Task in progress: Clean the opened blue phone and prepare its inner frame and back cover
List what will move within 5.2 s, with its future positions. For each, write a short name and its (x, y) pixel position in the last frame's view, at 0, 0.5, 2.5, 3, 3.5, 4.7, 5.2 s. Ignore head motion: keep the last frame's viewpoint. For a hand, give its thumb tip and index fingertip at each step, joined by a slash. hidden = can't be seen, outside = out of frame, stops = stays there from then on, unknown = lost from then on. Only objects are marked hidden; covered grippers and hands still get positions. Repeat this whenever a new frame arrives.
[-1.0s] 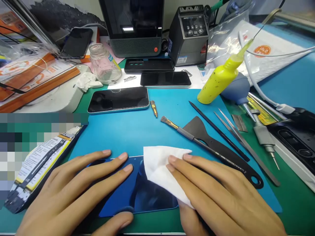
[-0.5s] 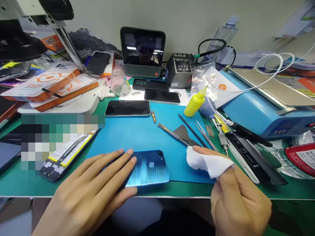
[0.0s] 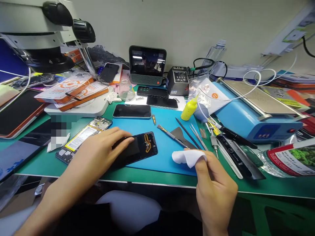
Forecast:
blue phone back cover: (130, 150) (133, 150) (131, 158) (131, 158) (131, 158) (133, 154) (139, 155)
white cleaning cloth: (188, 157) (178, 156) (39, 131) (63, 128) stops
black electric glue remover tool: (232, 153) (232, 153) (232, 153) (232, 153) (232, 153) outside outside
left hand: (132, 140)/(131, 139) (134, 166)/(136, 143) (24, 133)/(39, 134) unknown
right hand: (198, 154)/(186, 152) (179, 155)/(174, 150) unknown

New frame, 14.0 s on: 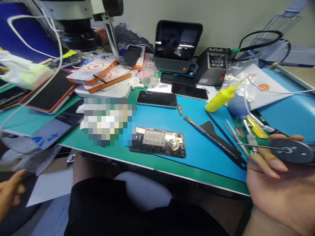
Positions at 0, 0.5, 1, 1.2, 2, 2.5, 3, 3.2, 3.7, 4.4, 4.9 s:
blue phone back cover: (158, 142) (158, 142) (158, 142) (157, 144) (157, 139) (167, 154) (192, 222) (186, 231) outside outside (195, 146)
black electric glue remover tool: hidden outside outside (289, 160) (286, 156) (286, 166) stops

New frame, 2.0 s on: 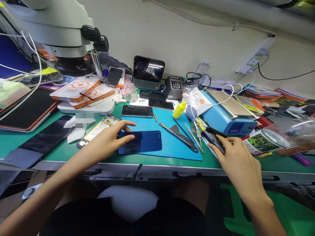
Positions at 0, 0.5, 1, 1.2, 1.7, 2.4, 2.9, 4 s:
blue phone back cover: (140, 142) (149, 150) (165, 182) (162, 187) (153, 200) (148, 218) (167, 142) (183, 129)
opened phone body with battery: (98, 130) (98, 130) (98, 130) (98, 130) (98, 130) (98, 130) (98, 130) (137, 141)
left hand: (135, 135)/(134, 126) (137, 142)/(137, 135) (128, 204)/(142, 180) (126, 205)/(140, 196) outside/(144, 216) outside/(129, 229) (78, 155)/(83, 145) (134, 150)/(135, 133)
right hand: (212, 143)/(218, 136) (199, 157)/(205, 143) (198, 182)/(196, 191) (196, 192)/(197, 197) (186, 197)/(184, 200) (182, 207)/(178, 212) (180, 151)/(179, 147) (197, 140)/(193, 138)

